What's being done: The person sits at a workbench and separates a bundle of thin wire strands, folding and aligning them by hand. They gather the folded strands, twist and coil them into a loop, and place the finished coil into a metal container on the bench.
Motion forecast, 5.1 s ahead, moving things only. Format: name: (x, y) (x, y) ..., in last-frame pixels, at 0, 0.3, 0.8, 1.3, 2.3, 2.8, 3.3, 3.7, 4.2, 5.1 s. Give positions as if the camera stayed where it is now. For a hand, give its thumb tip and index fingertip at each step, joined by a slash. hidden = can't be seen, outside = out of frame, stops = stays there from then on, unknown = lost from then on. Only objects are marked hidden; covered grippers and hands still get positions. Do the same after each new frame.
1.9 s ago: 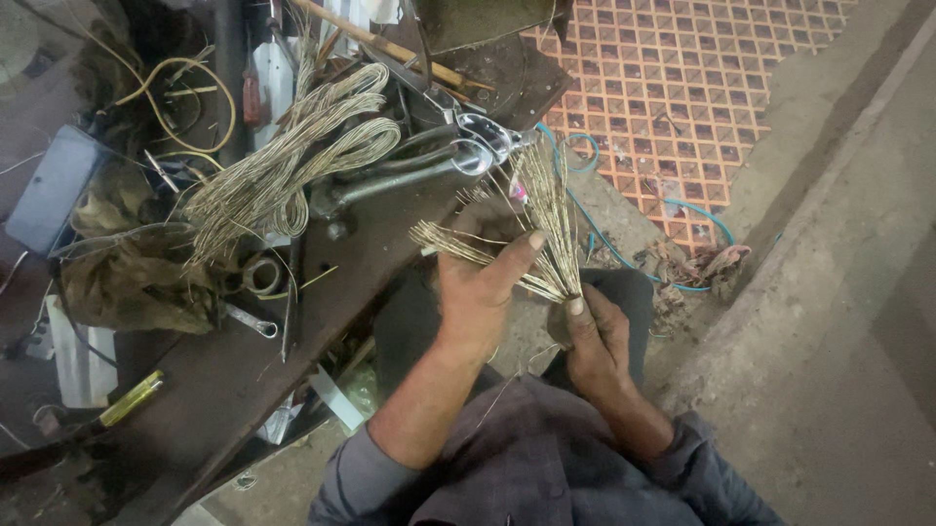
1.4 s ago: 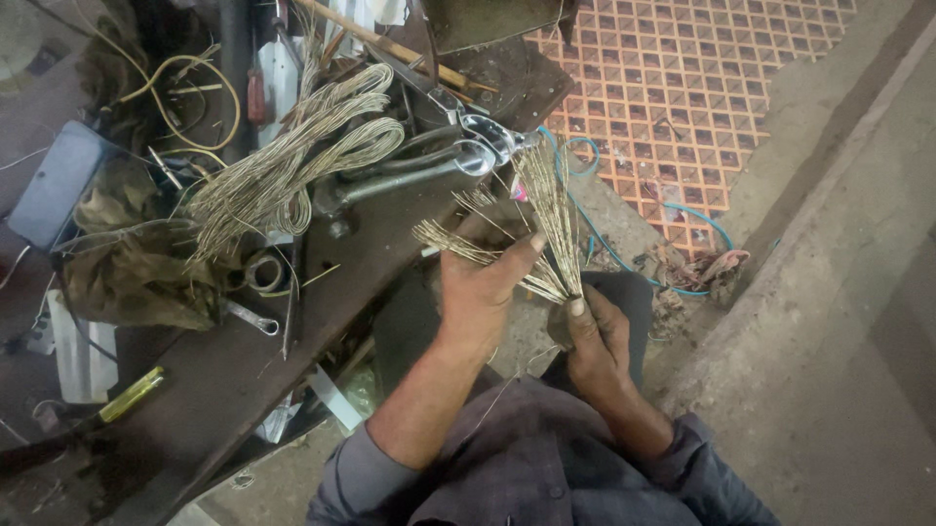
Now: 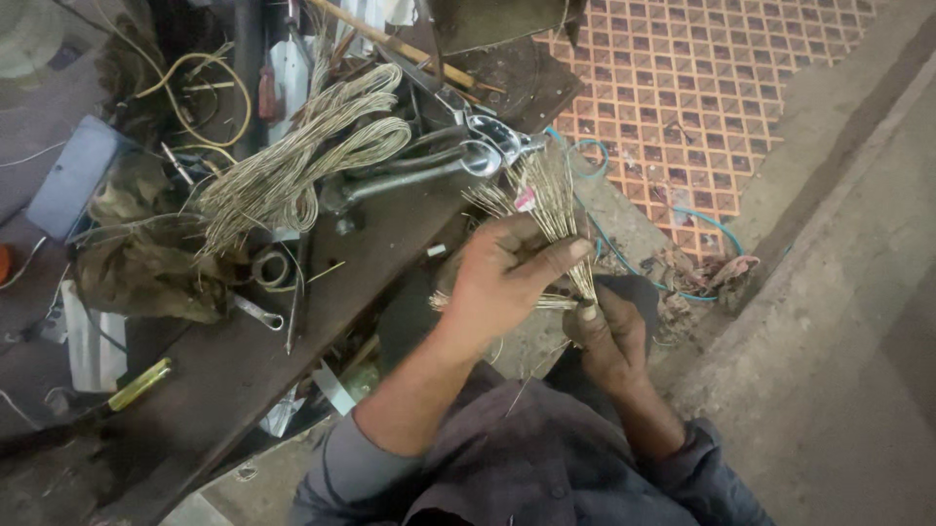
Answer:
bundle of thin wire strands: (559, 237) (575, 249) (578, 255) (574, 247) (581, 246) (575, 249) stops
left hand: (580, 249)/(573, 243) (568, 242)/(573, 249) (558, 250)/(558, 252) (549, 249)/(534, 247) (548, 250)/(540, 218) (561, 229)/(557, 217) (556, 232)/(543, 227) (537, 199)/(546, 189) (521, 203)/(525, 197) (498, 305)/(496, 297)
right hand: (591, 306)/(565, 298) (601, 300)/(574, 286) (596, 306)/(571, 292) (594, 302)/(562, 291) (598, 299)/(567, 292) (597, 303)/(565, 296) (603, 301)/(568, 297) (599, 301)/(567, 309) (603, 298)/(569, 303) (606, 294)/(574, 287)

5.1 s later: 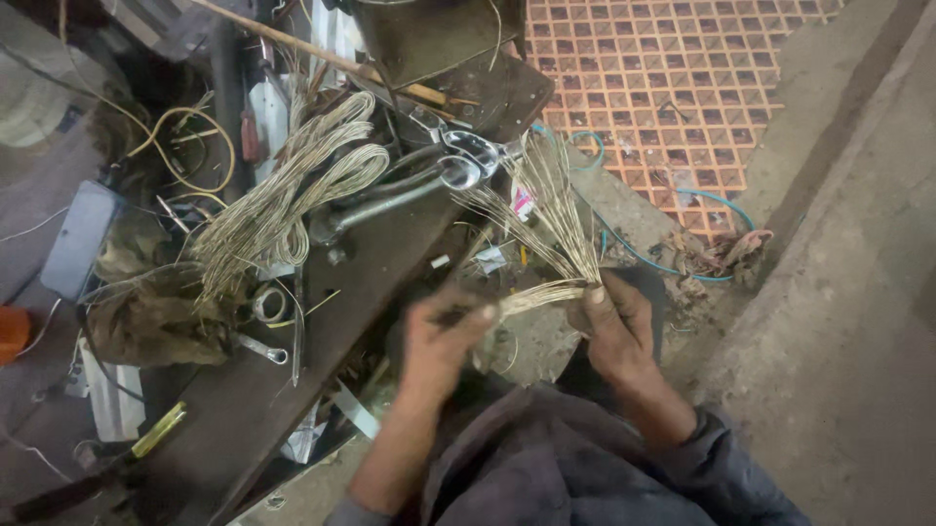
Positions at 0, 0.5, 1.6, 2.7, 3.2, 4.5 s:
bundle of thin wire strands: (559, 245) (553, 248) (586, 247) (570, 247) stops
left hand: (492, 312)/(491, 303) (530, 237)/(528, 195) (534, 237)/(535, 206) (535, 240)/(525, 226) (526, 226)/(528, 218) (535, 220)/(532, 215)
right hand: (597, 288)/(566, 285) (587, 299)/(558, 287) (615, 292)/(585, 304) (598, 296)/(568, 287) (595, 300)/(565, 296) (596, 294)/(567, 286)

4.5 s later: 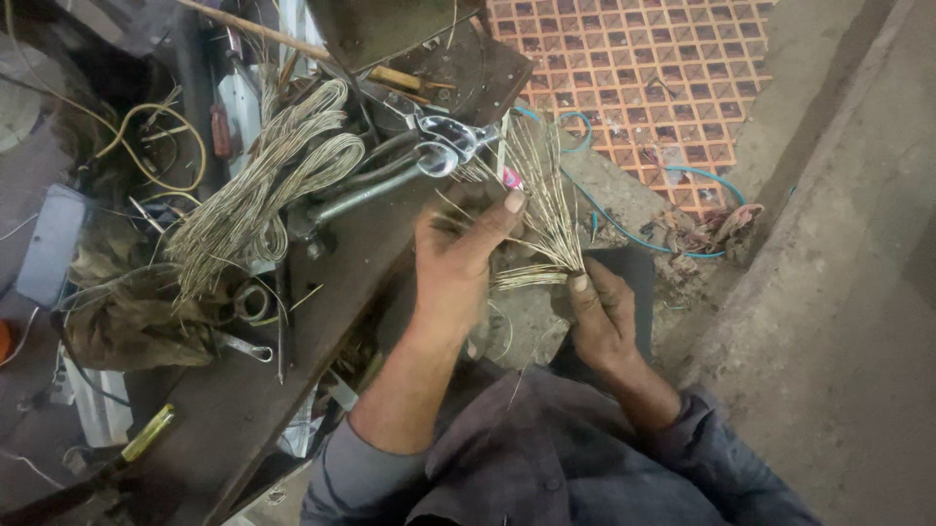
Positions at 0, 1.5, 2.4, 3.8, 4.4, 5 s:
bundle of thin wire strands: (548, 231) (584, 240) (575, 234) (573, 224) (573, 233) (564, 231)
left hand: (513, 204)/(510, 200) (520, 287)/(512, 282) (536, 220)/(537, 208) (557, 238)/(510, 247) (552, 235)/(546, 212) (536, 231)/(540, 209)
right hand: (580, 276)/(552, 270) (613, 267)/(581, 267) (594, 276)/(564, 264) (594, 273)/(567, 286) (596, 272)/(569, 287) (588, 276)/(561, 288)

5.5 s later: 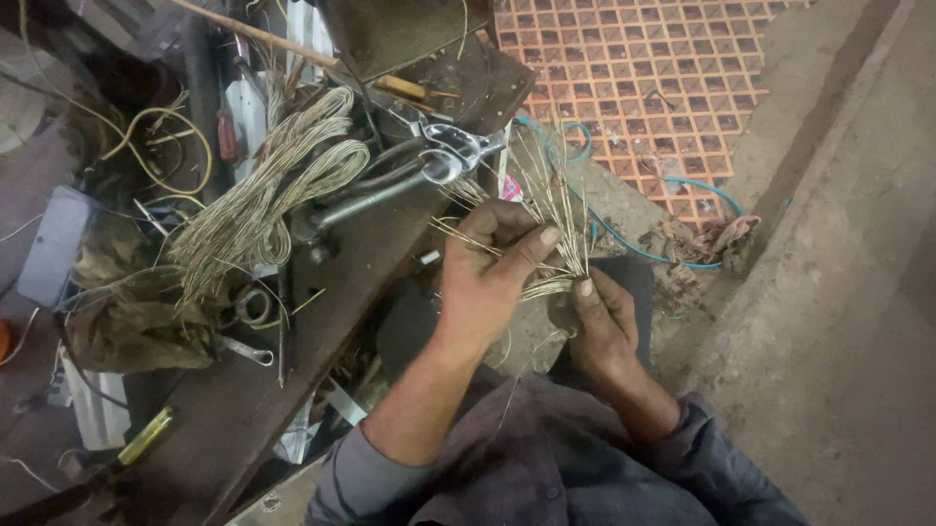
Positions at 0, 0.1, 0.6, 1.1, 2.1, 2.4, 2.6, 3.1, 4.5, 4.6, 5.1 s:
left hand: (549, 235)/(538, 230) (547, 235)/(530, 228) (549, 240)/(534, 237) (547, 246)/(535, 218) (560, 240)/(526, 166) (556, 240)/(526, 190) (553, 237)/(523, 223) (545, 235)/(537, 223) (542, 242)/(507, 233) (546, 240)/(511, 231) (543, 237)/(512, 206)

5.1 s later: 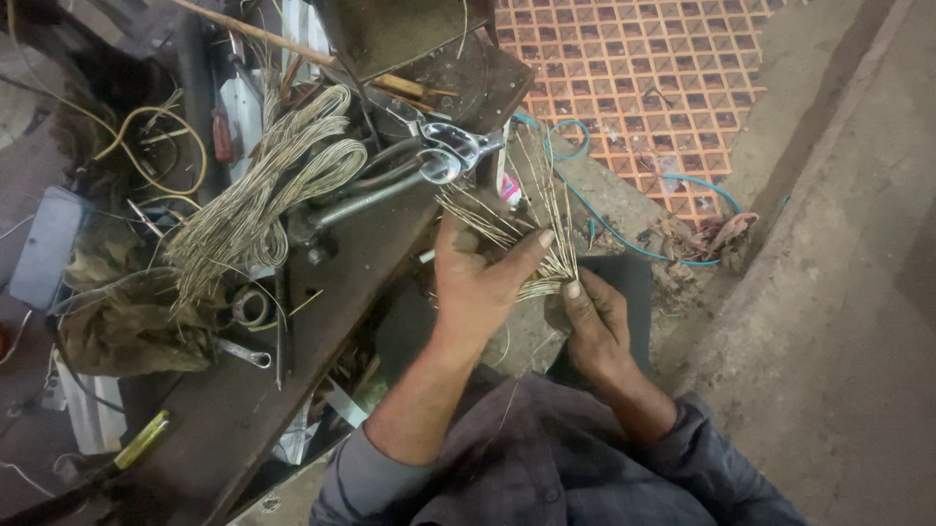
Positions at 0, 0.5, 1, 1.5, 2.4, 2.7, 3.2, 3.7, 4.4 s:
bundle of thin wire strands: (548, 245) (544, 234) (527, 265) (530, 265) (542, 258) (563, 257) (547, 247) (553, 254) (566, 252)
left hand: (542, 238)/(510, 207) (538, 241)/(525, 211) (510, 233)/(499, 198) (520, 221)/(502, 199) (516, 232)/(493, 222) (524, 277)/(501, 273) (410, 263)/(352, 212) (544, 230)/(550, 221) (549, 232)/(545, 211)
right hand: (572, 285)/(546, 282) (568, 282)/(542, 283) (558, 288)/(538, 295) (562, 289)/(541, 294) (580, 278)/(555, 282) (604, 262)/(575, 272) (573, 280)/(562, 292) (577, 287)/(553, 285) (597, 275)/(563, 275)

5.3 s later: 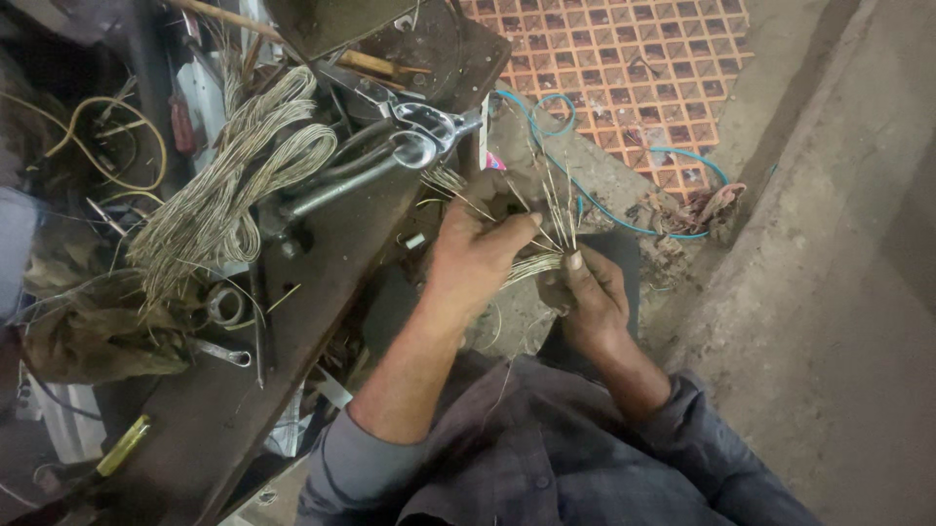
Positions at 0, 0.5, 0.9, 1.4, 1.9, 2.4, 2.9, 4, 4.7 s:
bundle of thin wire strands: (547, 240) (548, 240) (549, 240) (543, 237) (517, 221) (512, 218) (523, 230) (504, 253) (460, 258)
left hand: (535, 216)/(534, 189) (543, 222)/(546, 212) (545, 223)/(547, 207) (541, 210)/(545, 196) (559, 240)/(555, 221) (545, 228)/(542, 213) (493, 244)/(412, 179) (527, 257)/(507, 200) (493, 271)/(466, 230)
right hand: (577, 254)/(547, 270) (577, 256)/(546, 260) (575, 254)/(549, 267) (573, 258)/(546, 268) (563, 261)/(542, 272) (557, 263)/(542, 276) (557, 261)/(540, 268) (508, 261)/(522, 235) (472, 247)/(470, 197)

